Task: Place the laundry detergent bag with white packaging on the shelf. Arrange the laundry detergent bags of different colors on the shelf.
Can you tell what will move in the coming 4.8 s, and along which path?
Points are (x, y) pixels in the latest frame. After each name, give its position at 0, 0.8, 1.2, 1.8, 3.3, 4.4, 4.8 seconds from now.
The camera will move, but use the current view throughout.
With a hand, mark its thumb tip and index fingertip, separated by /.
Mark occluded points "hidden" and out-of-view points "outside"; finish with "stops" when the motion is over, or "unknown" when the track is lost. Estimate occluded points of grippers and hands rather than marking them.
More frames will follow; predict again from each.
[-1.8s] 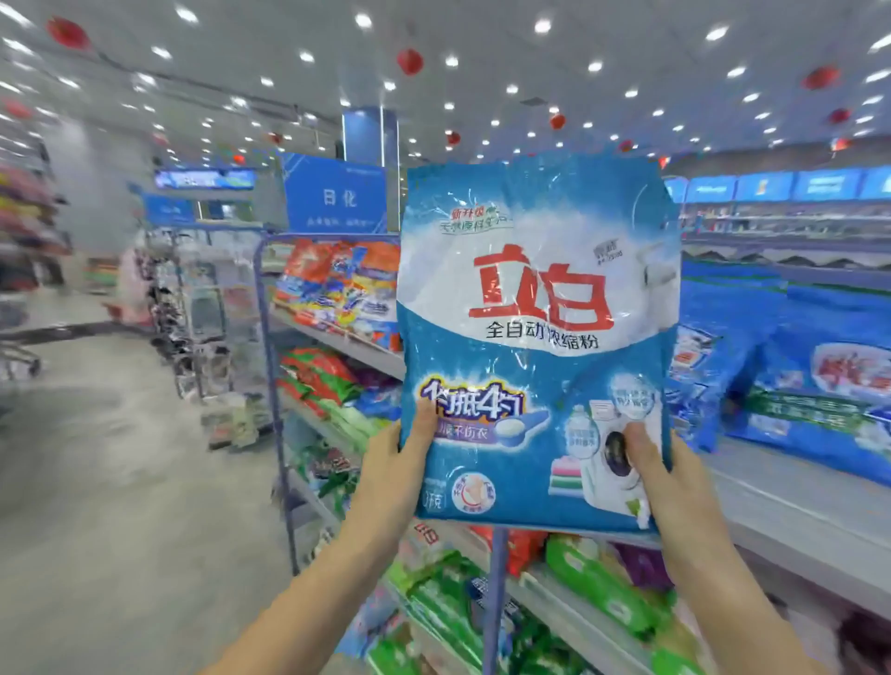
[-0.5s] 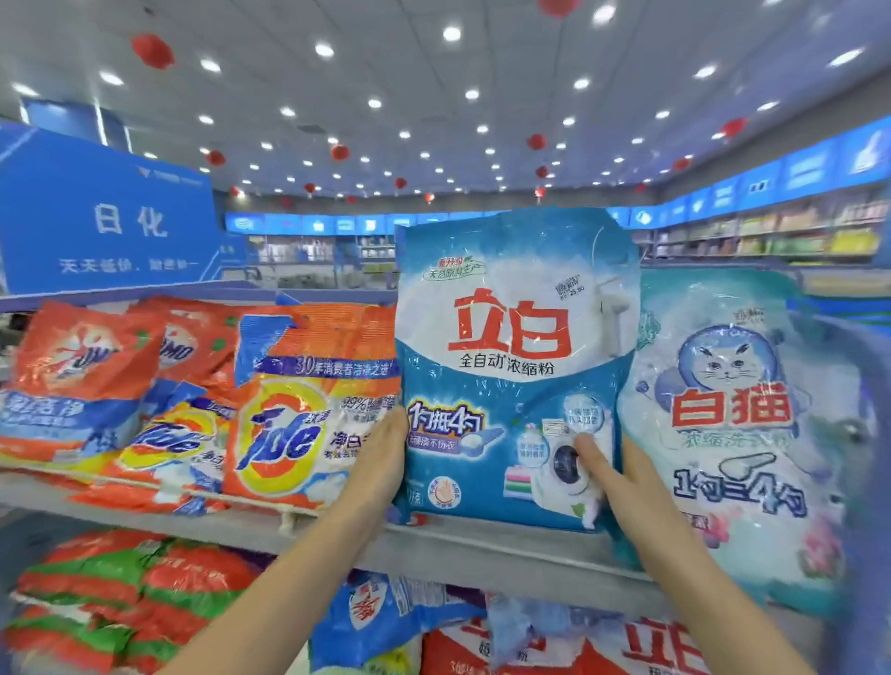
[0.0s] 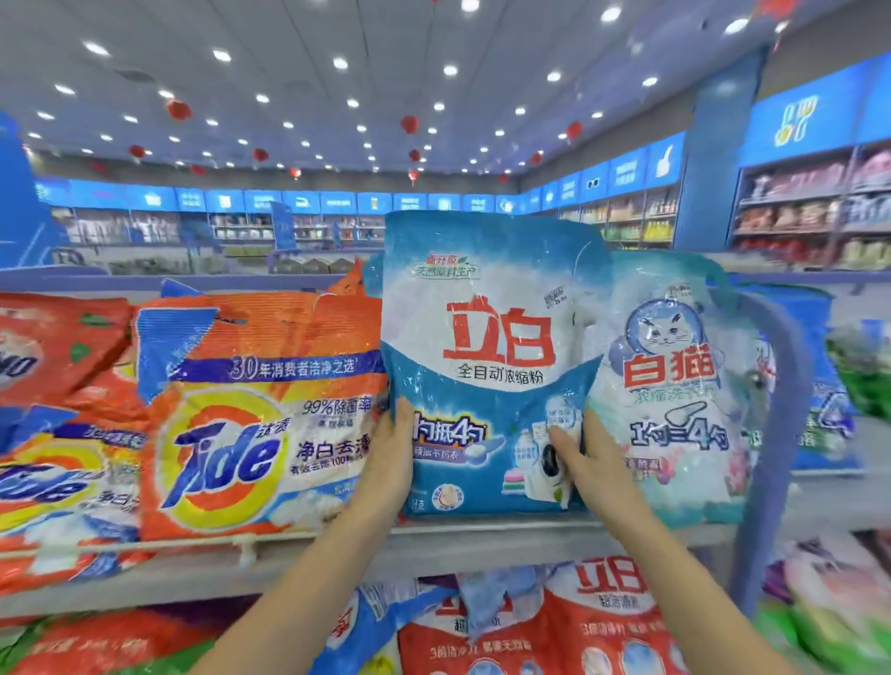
teal and white Liby detergent bag: (490, 365) (485, 389) (482, 387) (480, 383) hidden hidden hidden
left hand: (404, 396)/(403, 388) (441, 420)/(410, 385) (446, 426)/(415, 380) (494, 445)/(467, 396) outside outside outside
right hand: (548, 425)/(557, 399) (555, 428)/(562, 384) (564, 427)/(566, 387) (524, 442)/(534, 387) outside outside outside

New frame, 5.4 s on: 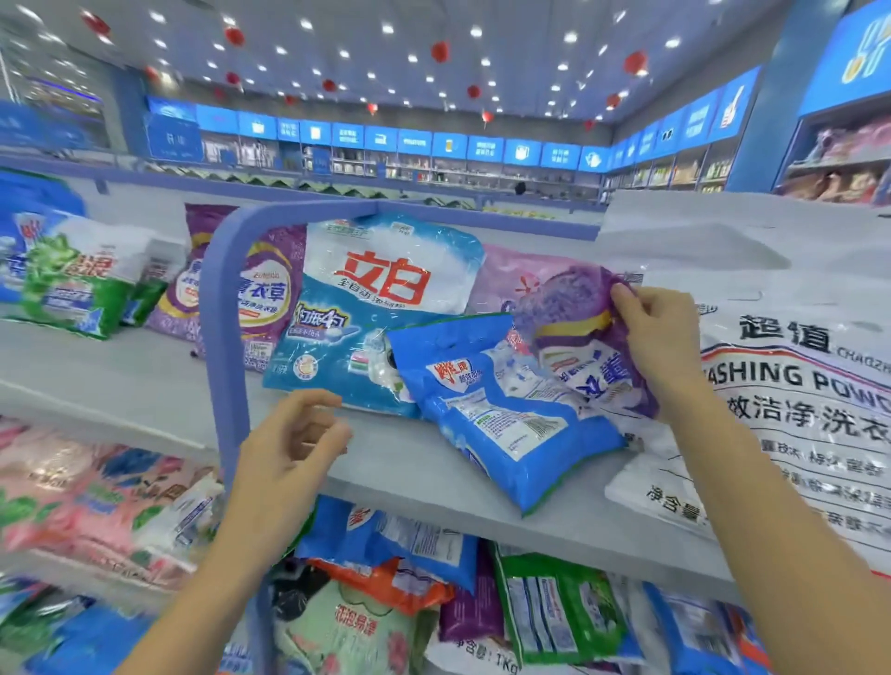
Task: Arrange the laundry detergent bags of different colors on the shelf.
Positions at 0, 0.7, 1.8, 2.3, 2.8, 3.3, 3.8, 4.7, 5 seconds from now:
purple lavender detergent bag: (585, 341) (473, 349) (434, 363) (427, 368) (421, 364) (416, 372) (259, 447) (80, 284) (131, 253)
left hand: (359, 427)/(354, 403) (436, 350)/(422, 321) (357, 406)/(359, 412) (364, 339)/(373, 338) (346, 330)/(357, 325) (325, 340)/(346, 343) (123, 410)/(178, 417) outside/(18, 249) (76, 222)/(92, 227)
right hand: (611, 283)/(620, 333) (585, 231)/(585, 224) (465, 234)/(489, 271) (444, 238)/(464, 259) (513, 274)/(482, 306) (538, 253)/(493, 272) (391, 260)/(304, 292) (138, 190)/(106, 198) (122, 273)/(141, 277)

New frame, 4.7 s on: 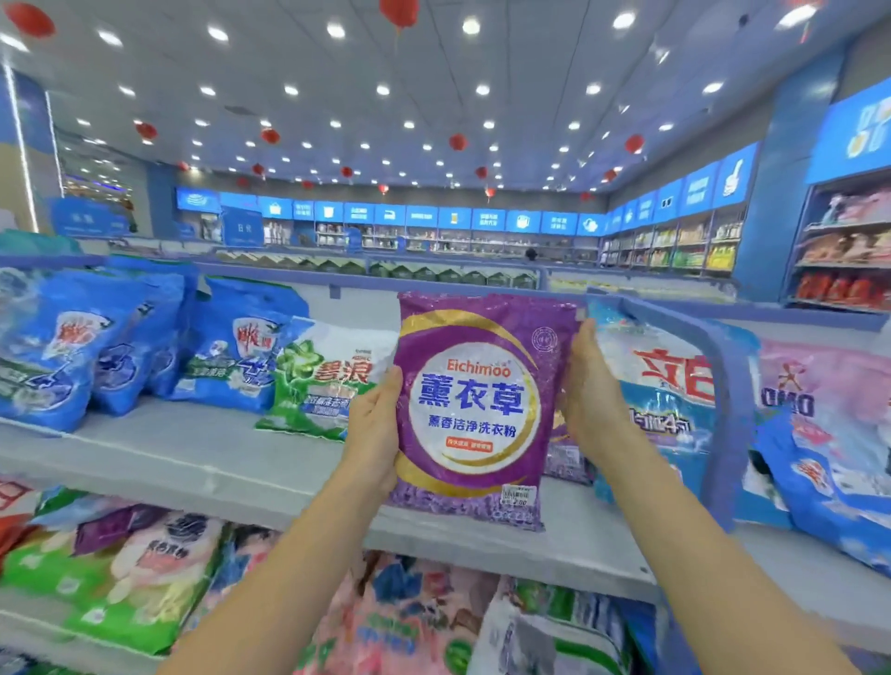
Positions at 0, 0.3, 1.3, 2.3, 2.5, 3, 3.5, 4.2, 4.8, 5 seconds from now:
purple lavender detergent bag: (476, 406) (439, 363) (429, 386) stops
blue Diao detergent bag: (833, 494) (833, 494) (833, 494) (833, 494) (833, 494) (880, 503) outside outside outside outside
left hand: (400, 367)/(430, 376) (386, 336)/(404, 341) (411, 384)/(398, 336) (604, 457)/(606, 431) (811, 541)/(812, 503) outside/(853, 521) (868, 544)/(824, 509) outside/(831, 490) (855, 528)/(824, 493) (860, 530)/(826, 494)
right hand: (570, 317)/(525, 324) (465, 388)/(465, 389) (456, 415)/(481, 376) outside outside (816, 533)/(845, 496) outside outside outside (842, 325)/(847, 315)

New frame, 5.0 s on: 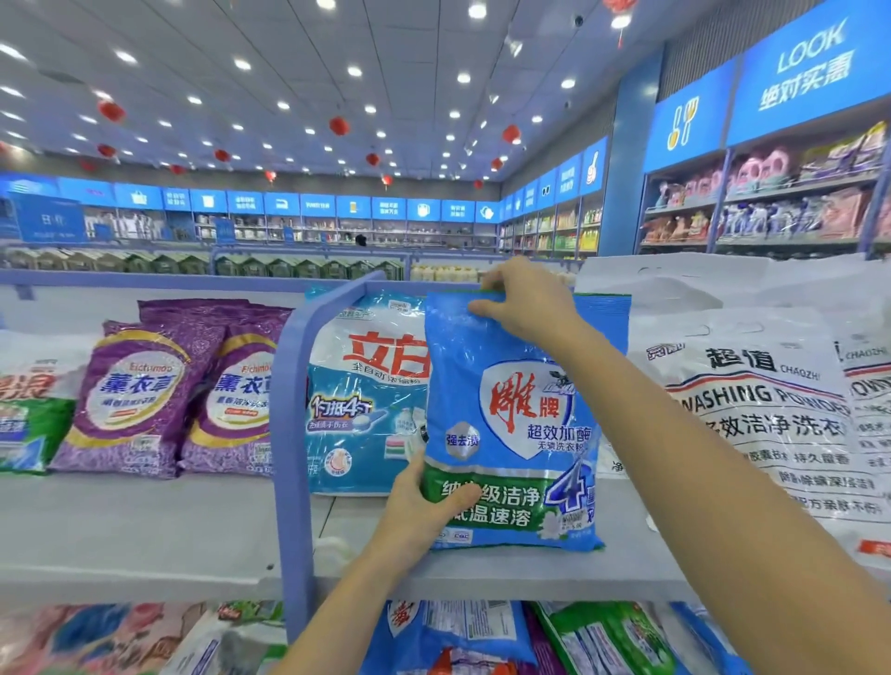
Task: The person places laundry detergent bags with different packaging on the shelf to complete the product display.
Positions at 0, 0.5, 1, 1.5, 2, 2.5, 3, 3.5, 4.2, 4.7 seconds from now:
blue Diao detergent bag: (518, 420) (505, 416) (506, 424) (155, 411) outside outside outside outside outside outside
left hand: (479, 488)/(464, 458) (469, 468)/(459, 455) (454, 465)/(452, 461) (25, 497)/outside outside outside outside outside outside outside
right hand: (464, 296)/(484, 287) (591, 395)/(597, 395) (575, 431)/(569, 448) (266, 421)/(218, 428) outside outside outside outside outside outside

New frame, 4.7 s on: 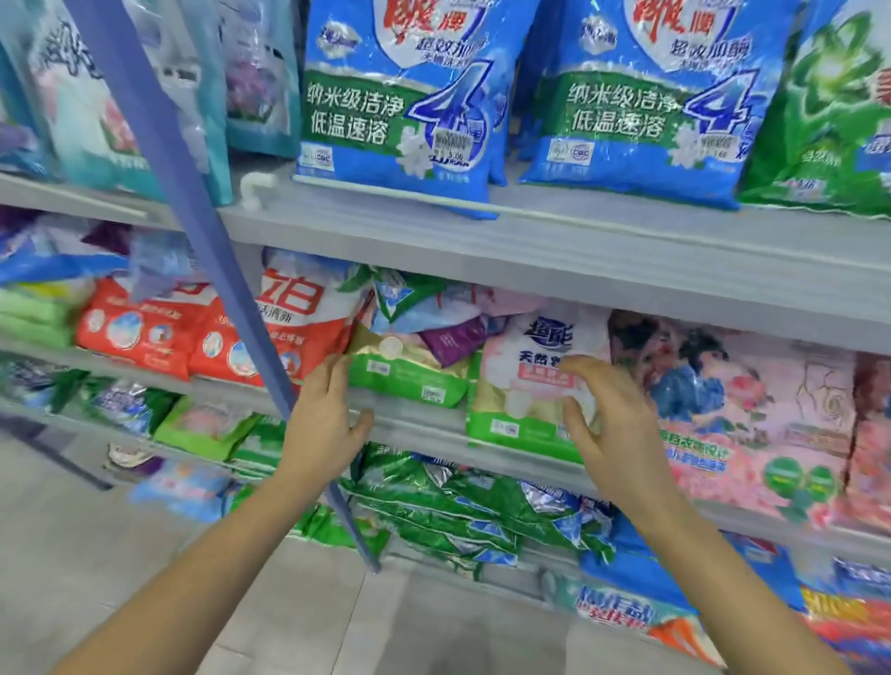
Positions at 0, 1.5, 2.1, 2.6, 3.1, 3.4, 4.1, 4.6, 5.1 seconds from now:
green and white Ariel detergent bag: (401, 291) (398, 337) (486, 307) (539, 173) (660, 63) outside (810, 93) (837, 109) (798, 132)
left hand: (369, 411)/(349, 359) (368, 369)/(335, 305) (421, 154)/(413, 166) outside outside outside (743, 75)/(733, 88) outside outside
right hand: (570, 398)/(559, 367) (485, 342)/(438, 308) (663, 262)/(623, 223) outside outside outside/(799, 135) outside outside outside

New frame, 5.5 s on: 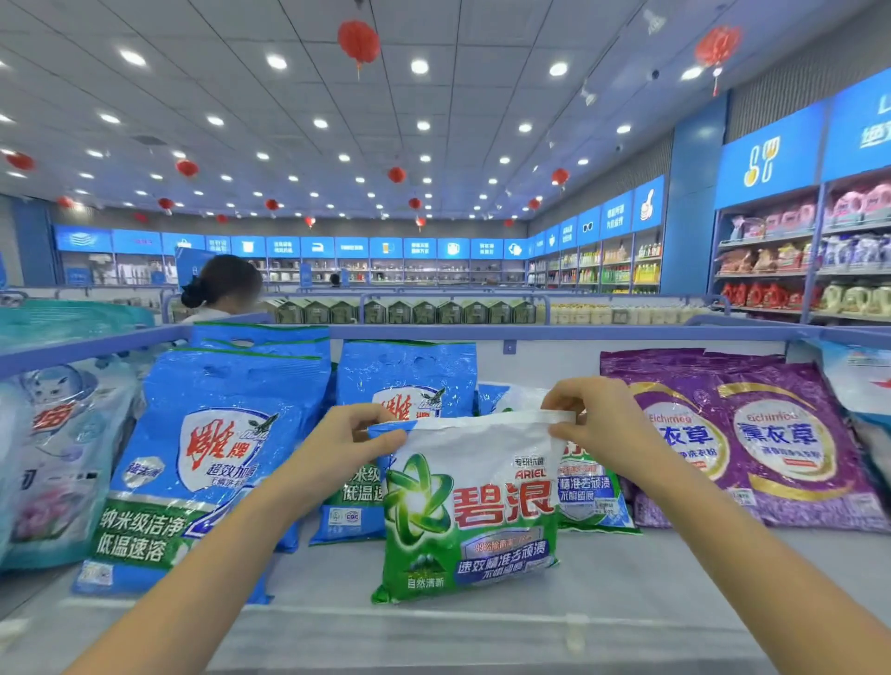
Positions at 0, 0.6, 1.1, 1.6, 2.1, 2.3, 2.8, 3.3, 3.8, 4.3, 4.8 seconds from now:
green and white Ariel detergent bag: (471, 501) (451, 497) (472, 498) (566, 474) stops
left hand: (410, 435)/(400, 440) (414, 478)/(405, 487) (440, 565)/(424, 515) (540, 510)/(502, 485) (484, 466)/(467, 441) (351, 498)/(352, 480) outside outside outside outside outside
right hand: (547, 427)/(540, 413) (532, 417)/(540, 417) (561, 385)/(560, 370) (608, 486)/(607, 480) (625, 447)/(643, 418) (564, 477)/(565, 461) outside (297, 653)/(327, 647) (295, 669)/outside outside outside

